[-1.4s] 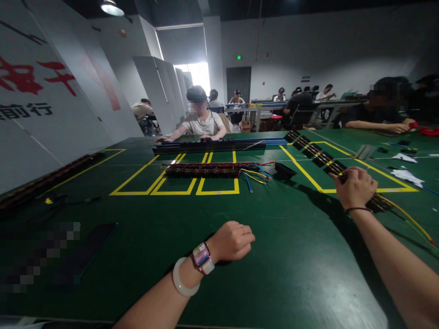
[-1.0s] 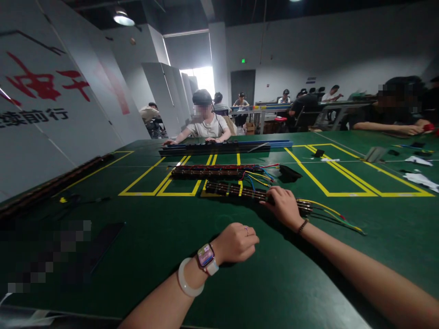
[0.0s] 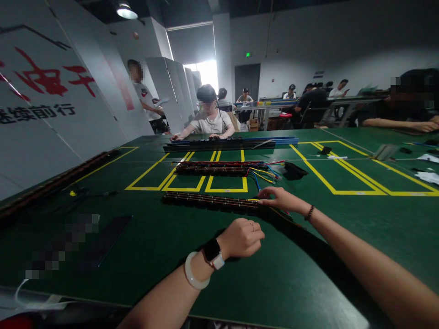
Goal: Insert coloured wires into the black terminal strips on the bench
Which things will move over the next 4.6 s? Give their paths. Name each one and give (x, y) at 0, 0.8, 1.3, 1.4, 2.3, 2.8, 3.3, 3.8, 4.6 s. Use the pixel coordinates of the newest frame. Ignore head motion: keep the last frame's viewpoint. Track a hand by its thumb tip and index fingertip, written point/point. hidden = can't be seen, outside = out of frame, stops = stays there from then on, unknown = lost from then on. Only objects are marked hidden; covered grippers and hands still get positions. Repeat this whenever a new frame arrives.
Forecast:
black terminal strip with coloured wires: (209, 201) (199, 205) (197, 203) (198, 203) (195, 201) stops
left hand: (260, 241)/(261, 240) (257, 230)/(262, 238) (253, 216)/(256, 221) (251, 214)/(257, 221) (253, 214)/(254, 222) (249, 214)/(247, 223) (249, 219)/(245, 222) stops
right hand: (259, 202)/(258, 198) (249, 218)/(248, 219) (250, 215)/(250, 217) (250, 216)/(252, 219) (254, 208)/(248, 204) stops

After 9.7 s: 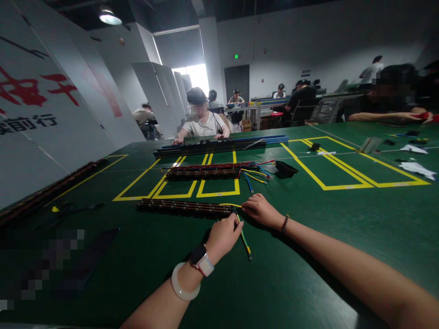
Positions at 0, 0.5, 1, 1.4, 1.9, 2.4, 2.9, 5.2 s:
black terminal strip with coloured wires: (185, 207) (185, 207) (185, 206) (186, 207) (186, 203) (207, 177) (198, 175) (345, 177)
bunch of black terminal strips with red wiring: (204, 172) (204, 172) (204, 172) (204, 172) (204, 172) (204, 172) (200, 173) (345, 179)
left hand: (241, 224)/(237, 226) (239, 224)/(237, 226) (236, 220)/(235, 221) (243, 223)/(240, 229) (249, 231)/(245, 236) (249, 233)/(245, 236) (250, 233)/(245, 235) (259, 252)/(260, 252)
right hand: (243, 210)/(241, 209) (244, 201)/(241, 201) (245, 202)/(241, 202) (239, 206)/(237, 199) (222, 207)/(227, 198) (234, 178)/(235, 170) (212, 182)/(214, 171) (369, 194)/(381, 202)

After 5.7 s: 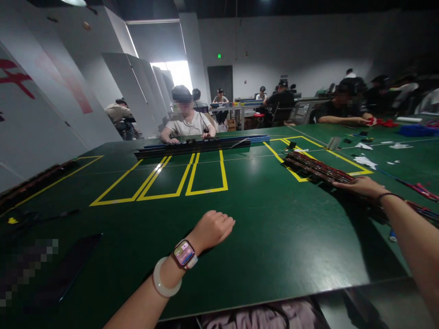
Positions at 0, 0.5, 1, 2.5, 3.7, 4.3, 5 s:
black terminal strip with coloured wires: (322, 172) (331, 174) (335, 148) (173, 208) stops
bunch of black terminal strips with red wiring: (315, 172) (325, 174) stops
left hand: (233, 225)/(229, 227) (209, 211)/(207, 219) (208, 214)/(206, 221) (218, 212)/(218, 220) (233, 207)/(235, 214) (232, 206)/(237, 212) (229, 208)/(237, 217)

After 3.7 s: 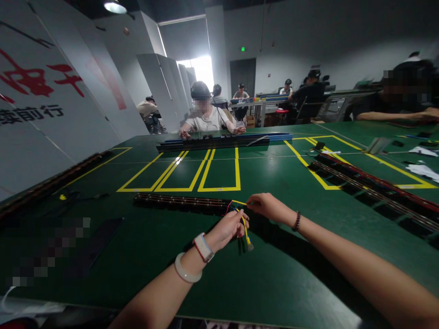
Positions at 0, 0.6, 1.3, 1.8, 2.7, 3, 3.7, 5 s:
left hand: (244, 210)/(246, 218) (243, 208)/(248, 216) (240, 211)/(248, 222) (244, 219)/(246, 220) (241, 214)/(239, 222) (241, 218)/(235, 222) (228, 204)/(222, 203) (242, 214)/(240, 220)
right hand: (249, 206)/(249, 208) (248, 203)/(248, 201) (246, 208)/(237, 204) (219, 200)/(221, 200) (248, 204)/(248, 205) (249, 204)/(248, 205) (248, 204)/(248, 205) (242, 216)/(246, 213)

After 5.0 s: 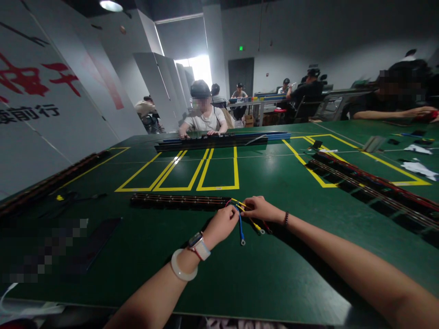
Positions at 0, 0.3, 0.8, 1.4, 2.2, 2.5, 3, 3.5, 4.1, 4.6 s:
left hand: (240, 212)/(239, 218) (244, 213)/(243, 217) (242, 211)/(241, 216) (244, 212)/(242, 218) (242, 210)/(248, 214) (238, 209)/(244, 219) (237, 211)/(243, 217) (241, 218)/(244, 220) (243, 213)/(243, 220) (241, 218)/(235, 223)
right hand: (241, 214)/(245, 211) (241, 209)/(241, 212) (241, 217)/(237, 213) (244, 218)/(252, 225) (248, 197)/(252, 195) (245, 213)/(239, 210) (237, 208)/(233, 205) (219, 202)/(223, 201) (242, 200)/(242, 200) (245, 203)/(244, 204)

